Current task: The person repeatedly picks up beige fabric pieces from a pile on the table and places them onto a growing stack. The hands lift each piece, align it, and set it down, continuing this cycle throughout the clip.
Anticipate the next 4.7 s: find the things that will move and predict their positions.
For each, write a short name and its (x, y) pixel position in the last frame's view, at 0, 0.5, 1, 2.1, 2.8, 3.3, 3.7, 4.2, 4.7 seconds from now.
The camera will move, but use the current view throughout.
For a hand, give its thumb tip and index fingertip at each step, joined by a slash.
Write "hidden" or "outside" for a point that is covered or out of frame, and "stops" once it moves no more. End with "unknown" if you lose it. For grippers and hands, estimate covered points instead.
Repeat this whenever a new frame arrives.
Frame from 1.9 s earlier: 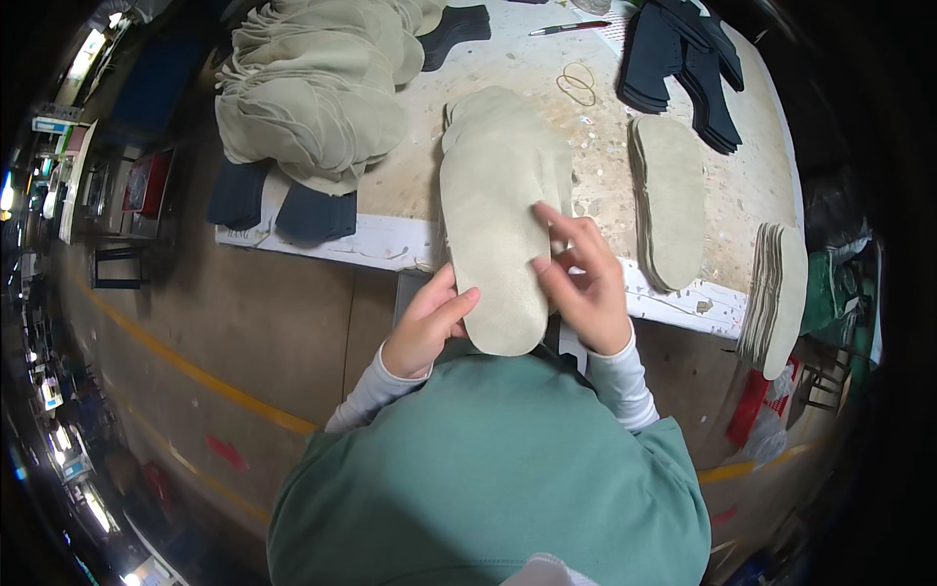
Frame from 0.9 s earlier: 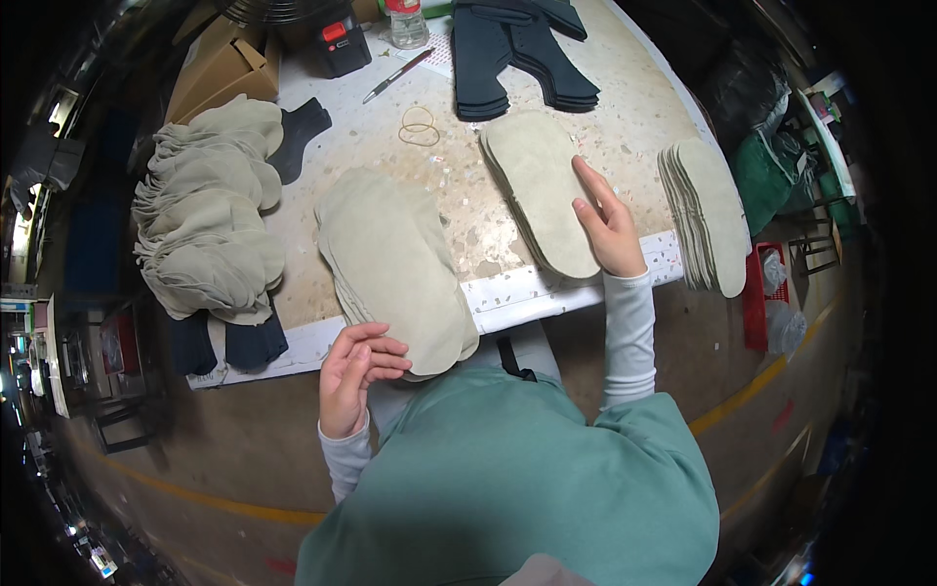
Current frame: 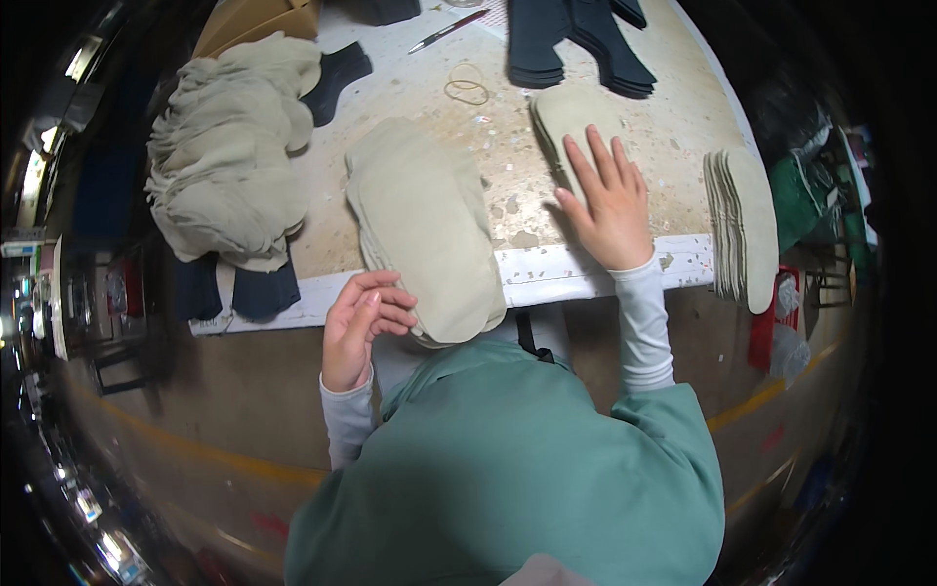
beige fabric insole pair: (426, 231) (426, 231) (424, 233) (469, 227) (432, 246) (442, 243) (560, 168) (590, 167) (592, 171)
left hand: (372, 291)/(391, 275) (367, 271)/(378, 257) (387, 274)/(377, 252) (395, 303)/(404, 262) (421, 313)/(415, 271) (465, 332)/(467, 287) (397, 287)/(412, 266) (389, 289)/(405, 271) (385, 300)/(393, 297)
right hand: (560, 193)/(569, 140) (457, 219)/(458, 176) (464, 260)/(435, 195) (524, 234)/(523, 134) (475, 302)/(464, 222) (490, 253)/(465, 188) (607, 161)/(586, 106) (626, 187)/(636, 143) (504, 273)/(484, 223)

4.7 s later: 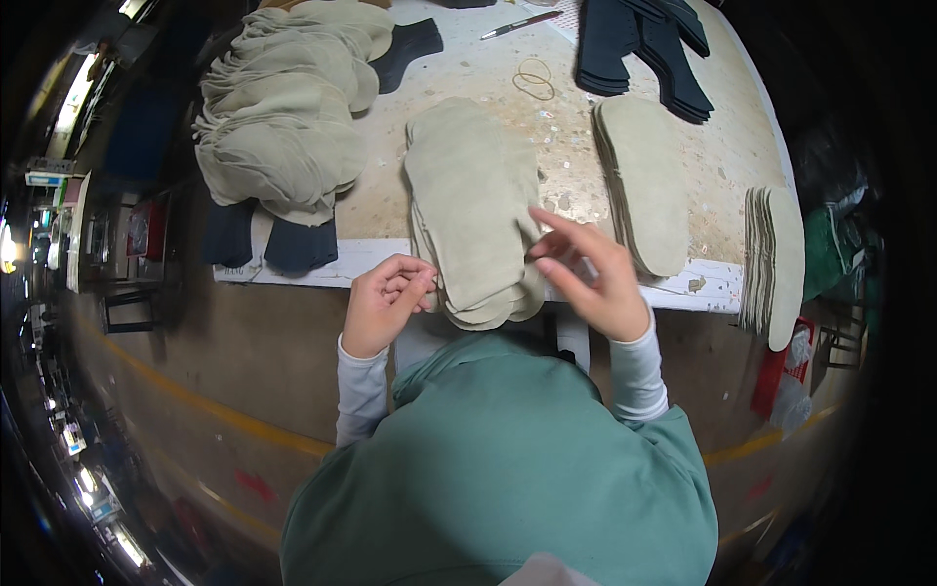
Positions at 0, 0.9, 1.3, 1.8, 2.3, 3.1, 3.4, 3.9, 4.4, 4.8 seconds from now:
beige fabric insole pair: (471, 205) (479, 220) (518, 208) (500, 220) (525, 224) (478, 252) (475, 257) (468, 246) (473, 258) (490, 250)
left hand: (423, 274)/(431, 273) (467, 298)/(466, 269) (462, 297)/(451, 257) (438, 311)/(440, 274) (484, 345)/(492, 294) (484, 333)/(493, 300) (484, 332)/(492, 301) (487, 340)/(500, 301) (488, 332)/(500, 308) (517, 344)/(534, 345)
right hand: (548, 266)/(537, 213) (522, 267)/(510, 193) (577, 277)/(595, 207) (525, 308)/(566, 212) (598, 271)/(619, 151) (515, 320)/(500, 230) (485, 251)/(448, 201) (512, 297)/(503, 234) (519, 334)/(516, 255) (525, 286)/(507, 218)

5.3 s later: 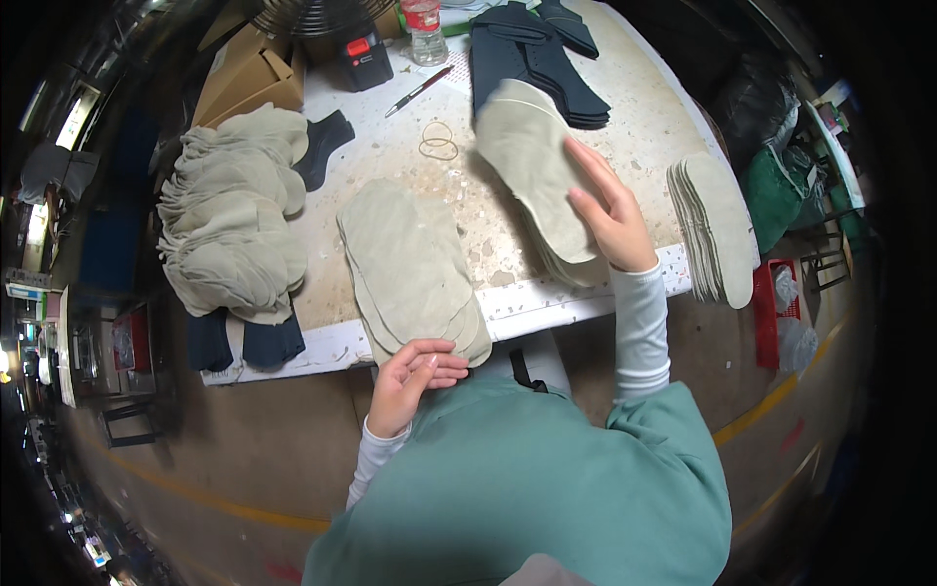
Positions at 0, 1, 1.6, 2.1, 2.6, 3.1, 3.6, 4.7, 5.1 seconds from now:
beige fabric insole pair: (537, 170) (559, 196) (545, 202) stops
beige fabric insole pair: (407, 264) (407, 264) (407, 264) (407, 264) (407, 264) (407, 264) (400, 266) (452, 266) (404, 288)
left hand: (433, 356)/(450, 344) (577, 320)/(596, 268) (574, 334)/(603, 278) (517, 365)/(526, 339) (407, 324)/(388, 293) (374, 323)/(361, 301) (367, 305)/(355, 283) (410, 340)/(379, 294) (394, 356)/(408, 328)
right hand: (570, 195)/(561, 145) (608, 246)/(605, 198) (524, 167)/(512, 130) (559, 226)/(558, 183) (452, 233)/(461, 190) (447, 218)/(454, 193) (418, 255)/(397, 215) (506, 266)/(509, 184) (425, 310)/(412, 238)

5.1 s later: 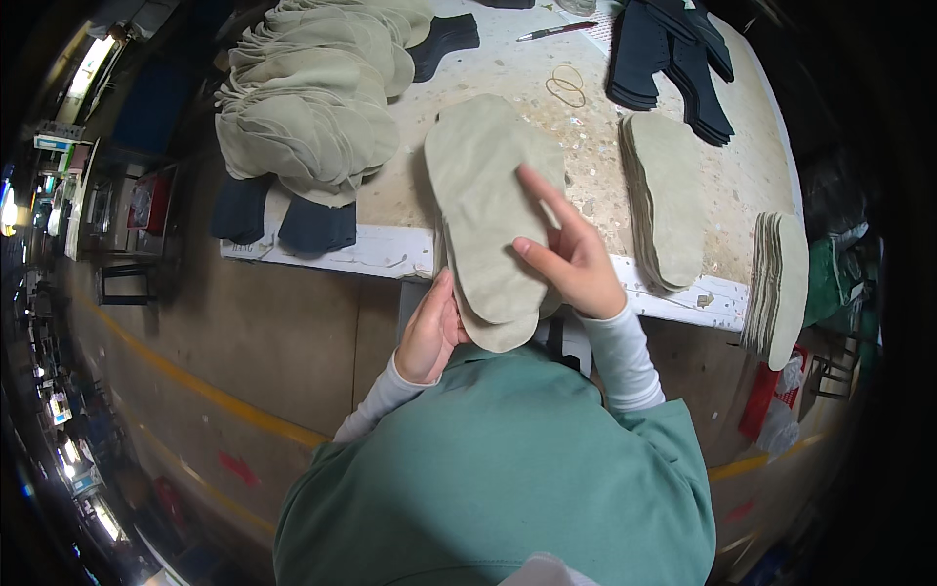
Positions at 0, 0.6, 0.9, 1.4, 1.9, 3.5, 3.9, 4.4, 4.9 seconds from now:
beige fabric insole pair: (489, 214) (490, 247) (499, 249) (609, 221) (661, 197) (672, 194) stops
beige fabric insole pair: hidden hidden hidden (503, 180) (503, 180) (503, 180) (502, 179) (478, 201) (525, 202)
left hand: (453, 281)/(472, 257) (482, 293)/(475, 251) (488, 303)/(491, 268) (511, 304)/(530, 299) (505, 299)/(521, 299) (435, 240)/(443, 229) (492, 266)/(480, 271) (427, 278)/(419, 282) (438, 242)/(440, 237)
right hand: (513, 246)/(522, 166) (518, 301)/(525, 221) (556, 255)/(566, 200) (647, 223)/(618, 165) (689, 216)/(694, 179) (677, 209)/(692, 171) (542, 217)/(545, 175) (495, 218)/(496, 156) (575, 226)/(582, 172)

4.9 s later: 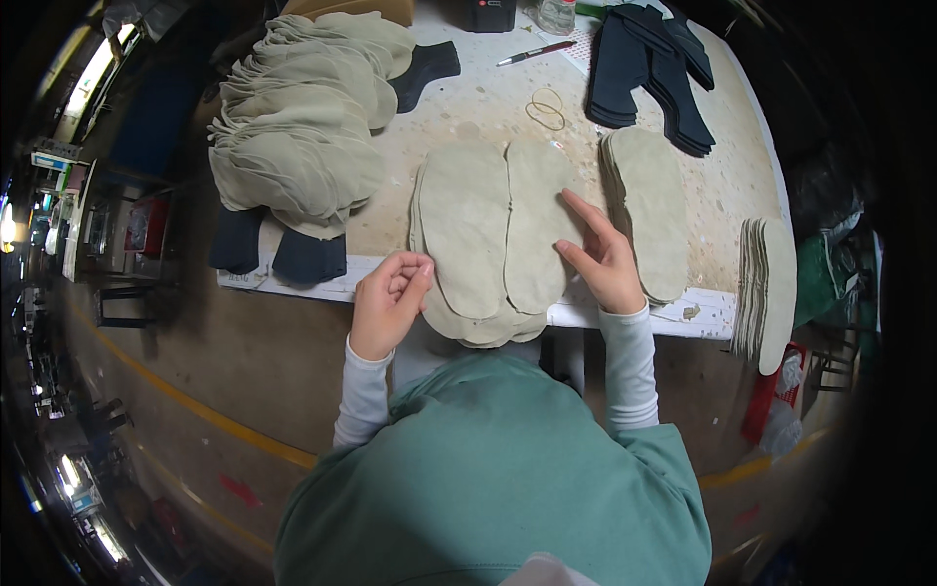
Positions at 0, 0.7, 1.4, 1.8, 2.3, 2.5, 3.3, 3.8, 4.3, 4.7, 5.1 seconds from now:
beige fabric insole pair: (508, 227) (527, 246) (484, 258) (485, 261) (542, 262) (616, 227) (658, 213) (651, 210) stops
beige fabric insole pair: hidden hidden hidden hidden (469, 241) (469, 241) (469, 241) (469, 241) (469, 241) (463, 258) (466, 263)
left hand: (425, 270)/(428, 264) (474, 329)/(466, 274) (458, 308)/(467, 280) (469, 317)/(468, 279) (510, 344)/(526, 320) (497, 332)/(516, 318) (371, 270)/(382, 252) (386, 245)/(385, 220) (420, 279)/(404, 237) (444, 317)/(427, 266) (444, 316)/(427, 269)
right hand: (558, 248)/(563, 195) (572, 227)/(584, 154) (501, 338)/(504, 252) (516, 325)/(517, 265) (569, 259)/(532, 205) (642, 222)/(628, 162) (669, 270)/(689, 215) (612, 237)/(628, 183) (616, 254)/(635, 201) (509, 249)/(520, 248) (512, 257)/(499, 215)

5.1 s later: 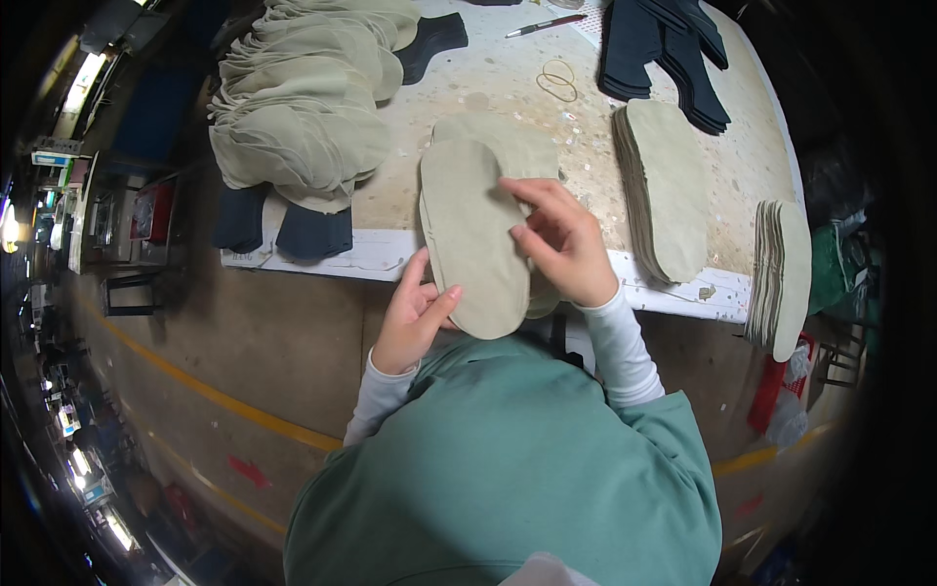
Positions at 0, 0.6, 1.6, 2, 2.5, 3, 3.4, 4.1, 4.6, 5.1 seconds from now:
beige fabric insole pair: (476, 237) (504, 218) (514, 240) (485, 250) (498, 256) (645, 195) (676, 188) (676, 180) stops
left hand: (454, 291)/(436, 243) (411, 267)/(416, 236) (459, 297)/(466, 262) (472, 299)/(470, 262) (489, 304)/(489, 265) (490, 293)/(508, 284) (487, 291)/(506, 285) (451, 264)/(455, 253) (425, 247)/(415, 217) (427, 246)/(421, 218)
right hand: (524, 230)/(510, 186) (574, 243)/(575, 188) (554, 267)/(570, 168) (514, 305)/(518, 222) (553, 264)/(562, 204) (662, 206)/(647, 149) (687, 203)/(695, 165) (641, 201)/(659, 161) (537, 225)/(544, 170) (514, 220)/(536, 156)

